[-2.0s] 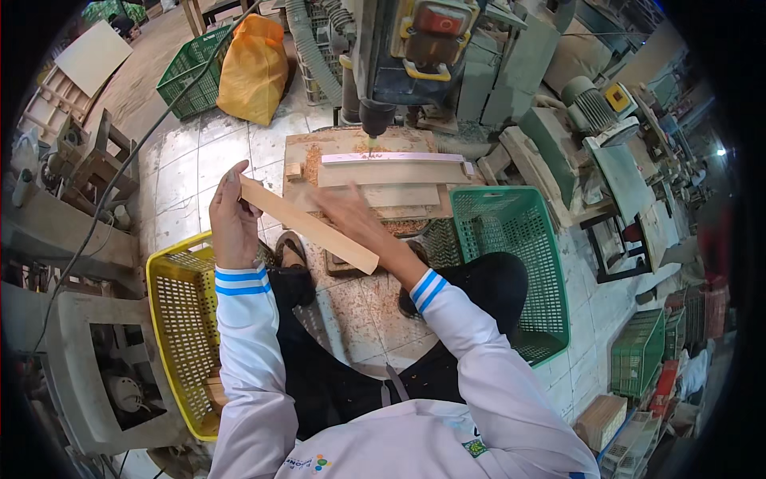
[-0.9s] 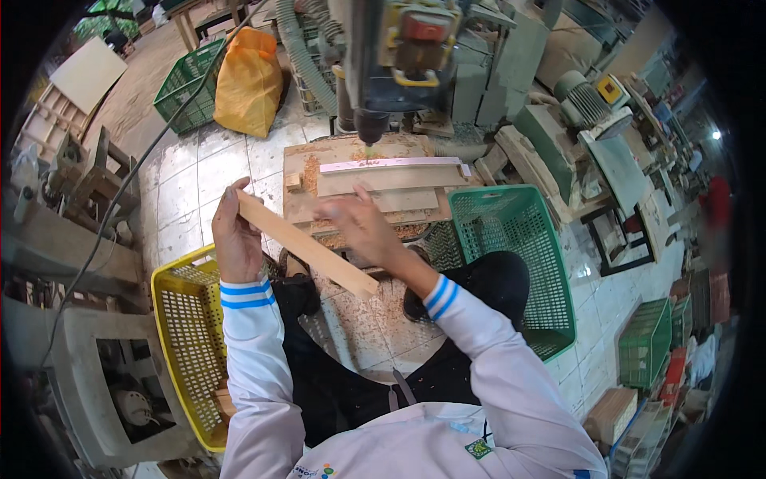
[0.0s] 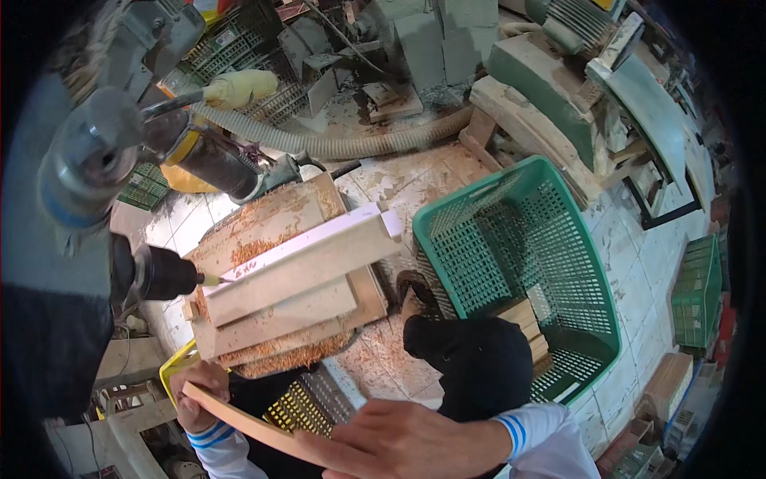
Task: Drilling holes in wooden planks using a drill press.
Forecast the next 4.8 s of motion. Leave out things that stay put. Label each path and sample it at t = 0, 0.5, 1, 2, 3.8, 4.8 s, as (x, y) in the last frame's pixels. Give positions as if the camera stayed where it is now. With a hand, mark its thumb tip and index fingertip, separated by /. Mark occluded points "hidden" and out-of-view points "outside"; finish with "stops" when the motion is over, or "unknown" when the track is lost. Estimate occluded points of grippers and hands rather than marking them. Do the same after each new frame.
light wooden plank: (273, 436) (270, 423) (276, 334) (271, 295) (276, 256) (274, 257)
left hand: (185, 403)/(213, 385) (195, 417)/(216, 393) (227, 356)/(218, 339) (234, 335)/(223, 324) (256, 278)/(245, 256) (255, 277)/(243, 255)
right hand: (350, 478)/(317, 441) (343, 448)/(315, 407) (354, 339)/(343, 320) (345, 266)/(333, 240) unknown

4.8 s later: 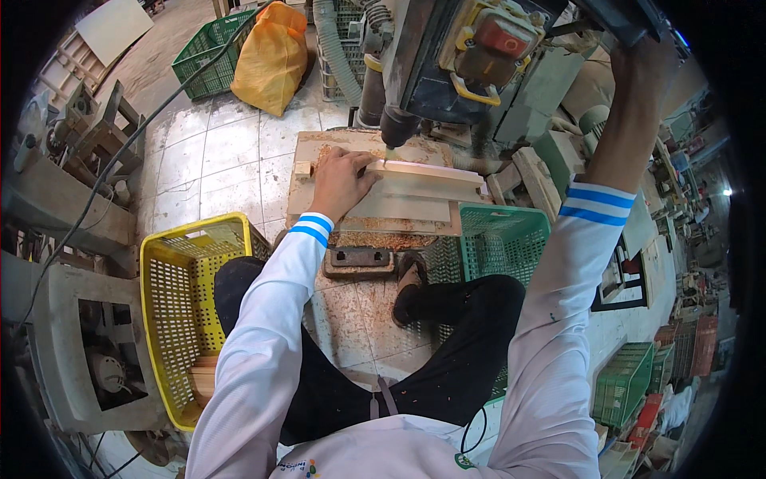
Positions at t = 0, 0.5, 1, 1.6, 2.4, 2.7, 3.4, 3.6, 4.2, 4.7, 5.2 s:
light wooden plank: (401, 170) (402, 170) (401, 170) (403, 169) (401, 171) (387, 169) (376, 168) stops
drill press feed lever with black grip: (628, 24) (644, 90) (546, 208) (500, 190) (611, 23) (611, 23) (611, 23) (611, 23) (618, 20) (639, 106) (530, 201)
left hand: (376, 175)/(373, 157) (375, 176)/(374, 158) (375, 177)/(373, 160) (375, 177)/(373, 159) (371, 177)/(366, 159) (347, 175)/(343, 160) (371, 177)/(364, 159) stops

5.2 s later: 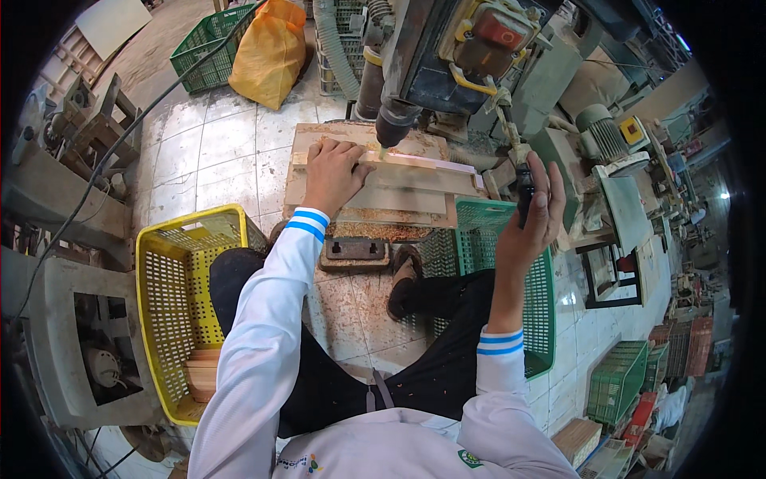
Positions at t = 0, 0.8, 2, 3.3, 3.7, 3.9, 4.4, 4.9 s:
light wooden plank: (370, 158) (370, 159) (454, 234) (468, 336) (469, 336) hidden hidden hidden
drill press feed lever with black grip: (525, 194) (624, 120) hidden hidden hidden hidden hidden hidden
left hand: (369, 167)/(364, 151) (368, 169)/(362, 153) (433, 281)/(429, 273) (367, 321)/(376, 297) (367, 321)/(376, 300) (377, 325)/(377, 310) (167, 302)/(172, 295) (243, 347)/(238, 346)
right hand: (543, 191)/(545, 162) (682, 248)/(675, 173) (456, 261)/(449, 251) (466, 333)/(479, 335) (458, 329)/(476, 335) (459, 332)/(465, 330) (546, 236)/(540, 228) (521, 218)/(515, 211)

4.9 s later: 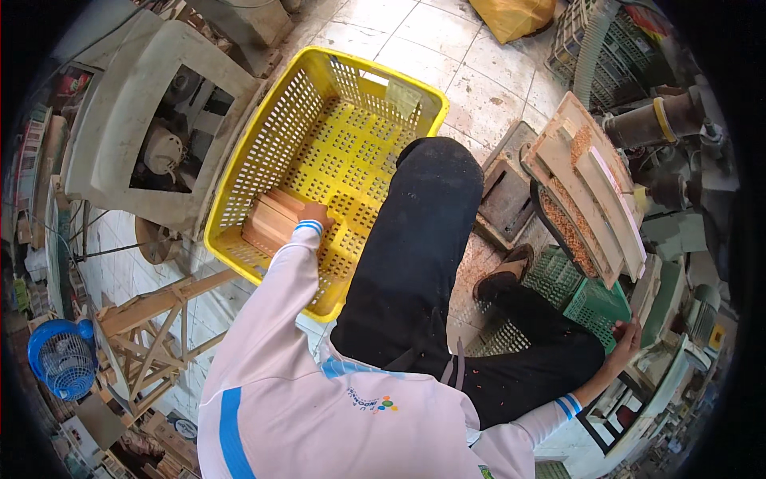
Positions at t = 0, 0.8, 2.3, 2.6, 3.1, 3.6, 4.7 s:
light wooden plank: (296, 208) (297, 210) (515, 173) (512, 166) (516, 165) (520, 169) (586, 261)
left hand: (329, 218)/(324, 213) (320, 230)/(310, 218) (516, 55)/(544, 89) (506, 51)/(534, 82) (500, 44)/(527, 75) (506, 49)/(533, 79) (564, 129)/(562, 128)

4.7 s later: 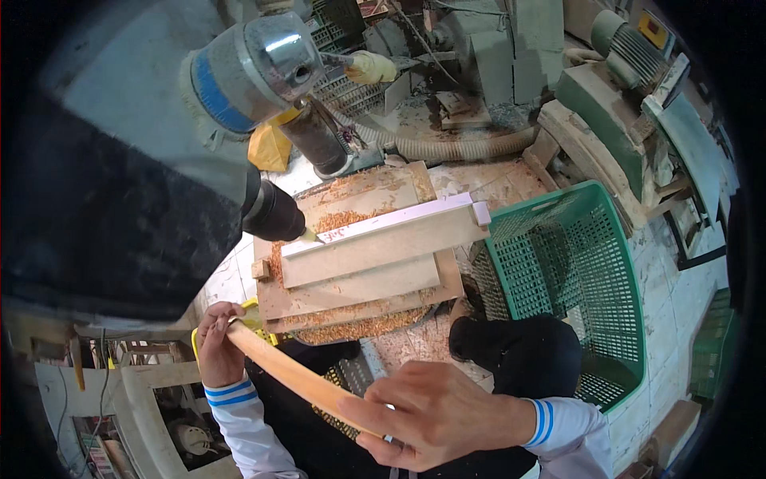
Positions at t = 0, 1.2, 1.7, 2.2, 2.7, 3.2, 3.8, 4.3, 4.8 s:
light wooden plank: (305, 383) (354, 231) (367, 226) (383, 223) (366, 225) stops
left hand: (218, 320)/(229, 307) (305, 257)/(303, 241) (323, 253)/(315, 235) (326, 253)/(321, 233) (326, 253)/(327, 229) (333, 247)/(326, 225) stops
right hand: (368, 436)/(337, 397) (435, 227)/(426, 209) (460, 209)/(451, 186) (509, 186)/(502, 171) (475, 209)/(464, 189) (476, 208)/(466, 189) unknown

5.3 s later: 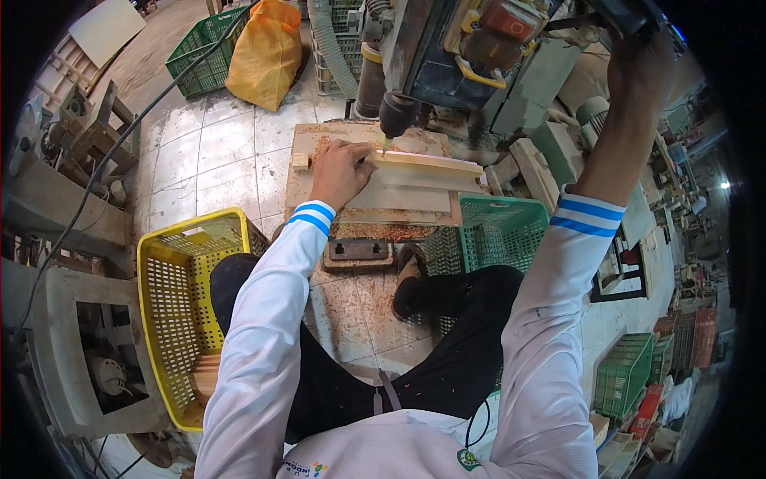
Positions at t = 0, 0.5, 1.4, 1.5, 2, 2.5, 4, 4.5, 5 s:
light wooden plank: (400, 160) (400, 160) (399, 159) (399, 158) (399, 159) (406, 160) (374, 158) stops
drill press feed lever with black grip: (630, 20) (647, 67) (534, 188) (527, 190) (515, 180) (635, 21) hidden hidden (636, 20)

